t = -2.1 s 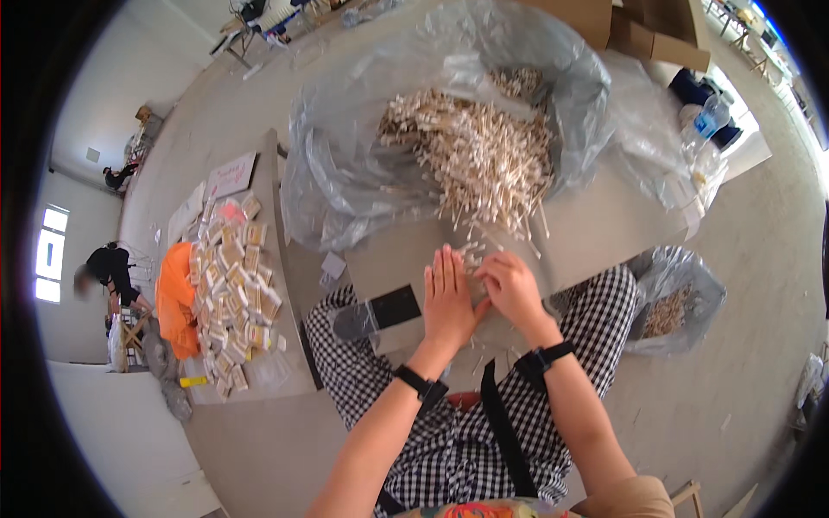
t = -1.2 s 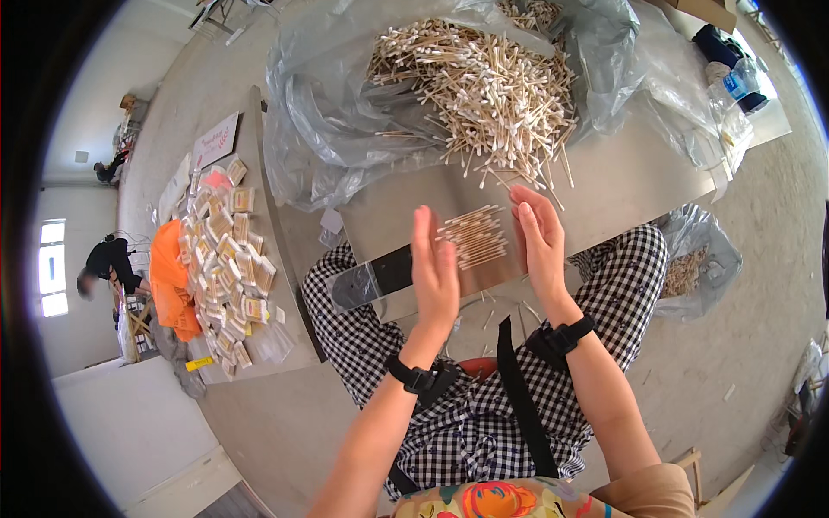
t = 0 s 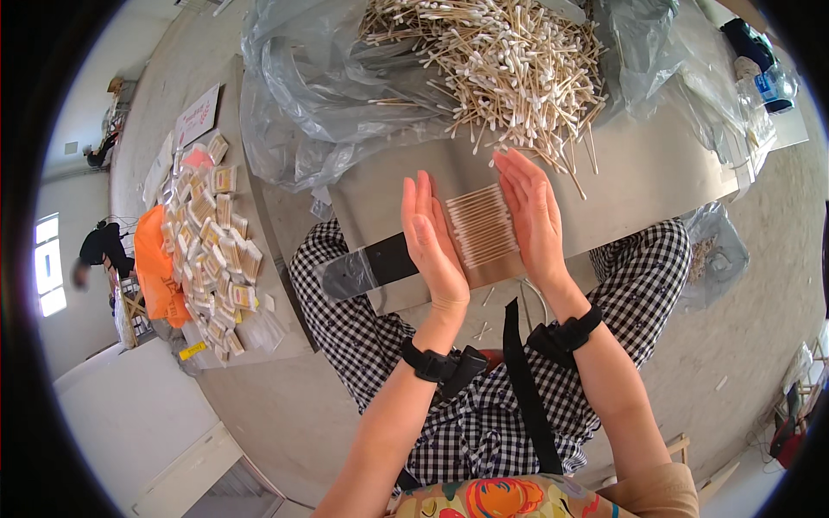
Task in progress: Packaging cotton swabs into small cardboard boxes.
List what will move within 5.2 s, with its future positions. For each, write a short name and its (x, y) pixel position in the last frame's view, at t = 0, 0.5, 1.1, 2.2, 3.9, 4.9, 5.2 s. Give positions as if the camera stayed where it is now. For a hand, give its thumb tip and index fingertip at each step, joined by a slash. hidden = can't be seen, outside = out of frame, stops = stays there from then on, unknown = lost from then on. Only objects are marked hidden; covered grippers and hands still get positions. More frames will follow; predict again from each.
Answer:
right hand: (538, 179)/(507, 152) (524, 195)/(499, 162) (582, 165)/(550, 139) (567, 164)/(540, 145) (528, 216)/(518, 227) (526, 224)/(521, 237) (527, 218)/(518, 229)

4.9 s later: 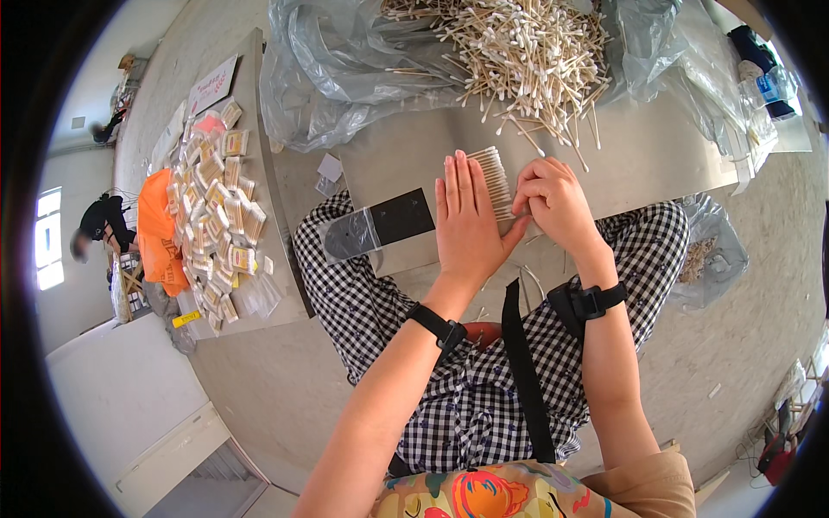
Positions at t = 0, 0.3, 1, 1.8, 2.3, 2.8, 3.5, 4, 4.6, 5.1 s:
bunch of cotton swabs: hidden (488, 187) (494, 184) (502, 181) (474, 187) (490, 184) (489, 188) (490, 186) (494, 200) (486, 204)
right hand: (529, 197)/(523, 209) (530, 191)/(521, 201) (533, 191)/(517, 192) (531, 194)/(517, 184) (492, 194)/(494, 194) (532, 183)/(520, 176) (527, 183)/(512, 178) (526, 183)/(511, 178) (538, 150)/(538, 148) (493, 165)/(481, 127)

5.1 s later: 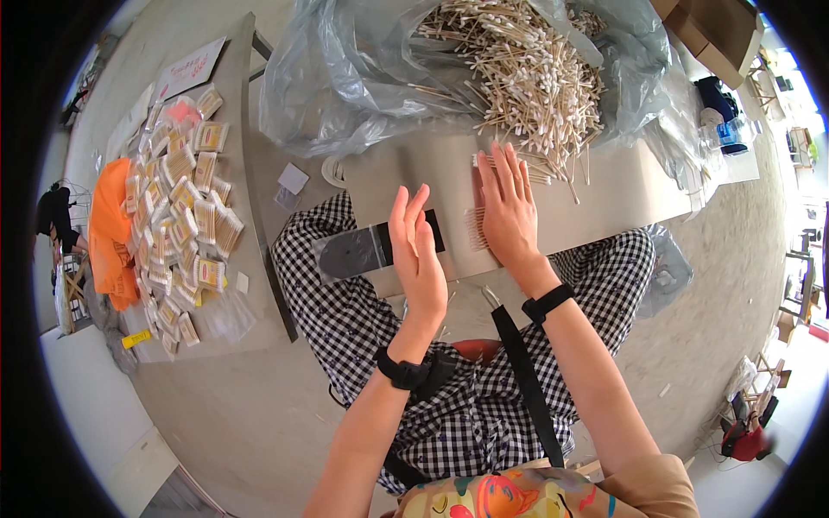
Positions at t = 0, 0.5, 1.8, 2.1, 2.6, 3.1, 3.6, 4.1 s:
bunch of cotton swabs: (482, 228) (431, 232) (426, 234) (417, 230) (413, 233) (403, 240) (396, 241) (396, 242)
small clear plastic bag: (350, 254) (350, 254) (350, 254) (350, 254) (350, 254) (364, 250) (373, 249) (374, 250)
left hand: (424, 221)/(405, 185) (401, 218)/(391, 190) (368, 228)/(366, 198) (378, 218)/(376, 190) (377, 215)/(380, 187) (378, 277)/(354, 220) (382, 271)/(370, 226) (384, 268)/(373, 228)
right hand: (490, 192)/(485, 156) (440, 205)/(429, 165) (429, 204)/(421, 165) (419, 198)/(416, 162) (415, 200)/(409, 165) (410, 204)/(396, 170) stops

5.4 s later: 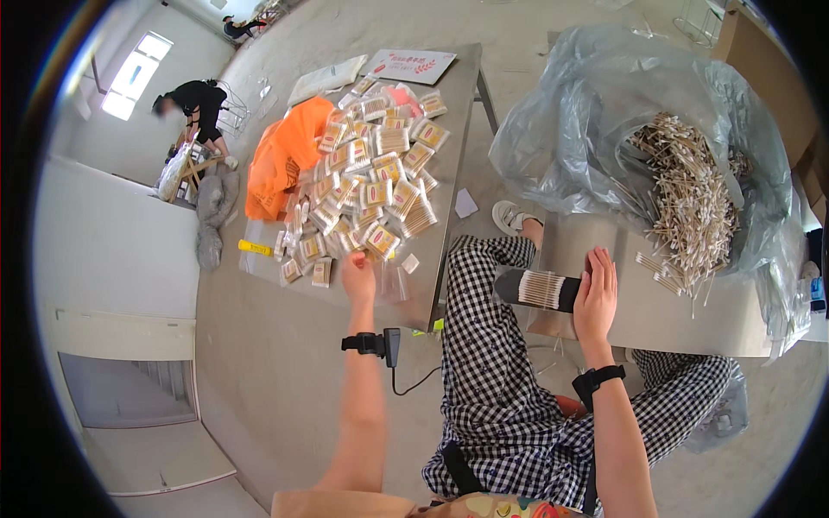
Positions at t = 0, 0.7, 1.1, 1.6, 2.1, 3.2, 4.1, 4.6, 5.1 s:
yellow paper label: hidden hidden hidden hidden (383, 248) (493, 291) (562, 291) (553, 293) (541, 288)
left hand: (368, 258)/(361, 256) (379, 241)/(371, 249) (369, 228)/(359, 233) (335, 167)/(337, 167) (384, 252)/(371, 248) (478, 286)/(475, 284) (531, 286)/(525, 273) stops
right hand: (589, 272)/(592, 252) (585, 272)/(588, 253) (587, 275)/(590, 256) (586, 276)/(588, 258) (590, 274)/(592, 256) (563, 310)/(567, 293) (569, 295)/(579, 288) (561, 297)/(569, 287) (549, 292)/(557, 284)

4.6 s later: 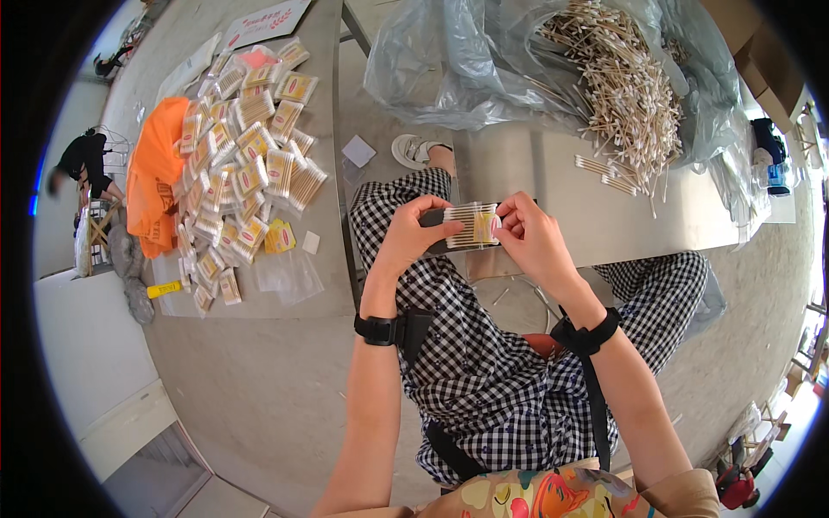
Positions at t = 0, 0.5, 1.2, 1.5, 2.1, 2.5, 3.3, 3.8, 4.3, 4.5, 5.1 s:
yellow paper label: (486, 227) (471, 224) (465, 227) (463, 227) (454, 230) hidden hidden hidden (480, 230) stops
bunch of cotton swabs: (606, 174) (606, 174) (606, 174) (606, 174) (606, 174) (596, 170) (554, 180) (577, 211) (590, 204) (593, 209) (589, 220)
left hand: (463, 228)/(451, 216) (462, 228)/(453, 212) (463, 226)/(452, 212) (466, 228)/(453, 214) (445, 217)/(437, 204) (508, 205)/(509, 174) (521, 196)/(528, 186) (555, 217)/(562, 197) (568, 218)/(575, 207) (568, 225)/(577, 214) (562, 233)/(573, 221)
right hand: (497, 228)/(503, 214) (480, 226)/(487, 214) (482, 234)/(491, 224) (523, 204)/(512, 182) (525, 192)/(530, 166) (609, 202)/(614, 176) (582, 183)/(582, 179) (587, 209)/(585, 189) (631, 197)/(643, 180) (630, 187)/(641, 175) (614, 192)/(623, 188)

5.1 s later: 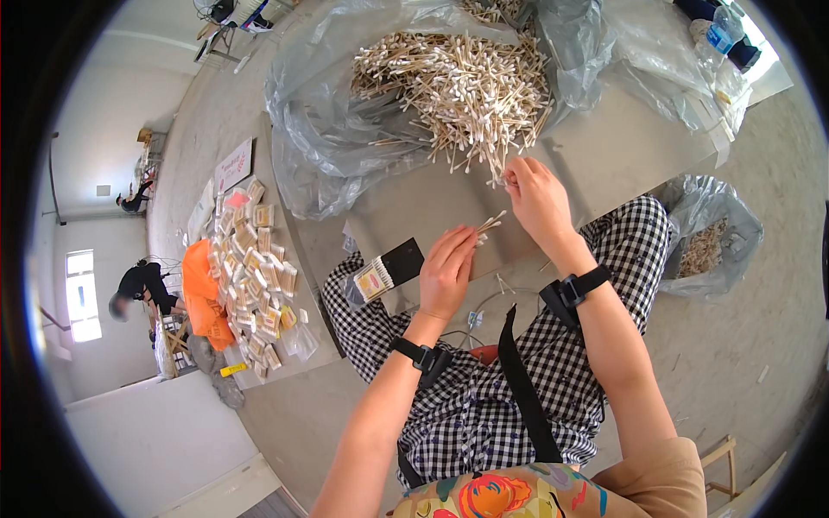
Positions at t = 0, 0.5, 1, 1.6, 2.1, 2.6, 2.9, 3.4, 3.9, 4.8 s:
bunch of cotton swabs: (486, 228) (479, 238) (463, 228) (466, 233) (476, 234) (477, 231) (479, 215) (470, 229) (468, 219) (470, 197)
left hand: (470, 250)/(474, 235) (470, 262)/(471, 246) (457, 242)/(449, 228) (460, 253)/(456, 244) (466, 251)/(466, 227) (489, 255)/(462, 217) (505, 238)/(460, 195) (519, 261)/(469, 217) (494, 244)/(445, 204) (502, 218)/(445, 180)
right hand: (509, 186)/(512, 178) (493, 211)/(488, 213) (486, 218)/(478, 212) (482, 213)/(474, 212) (502, 187)/(491, 178) (494, 202)/(479, 192) (505, 196)/(491, 189) (486, 191)/(474, 187) (494, 192)/(480, 186) (512, 200)/(503, 193)

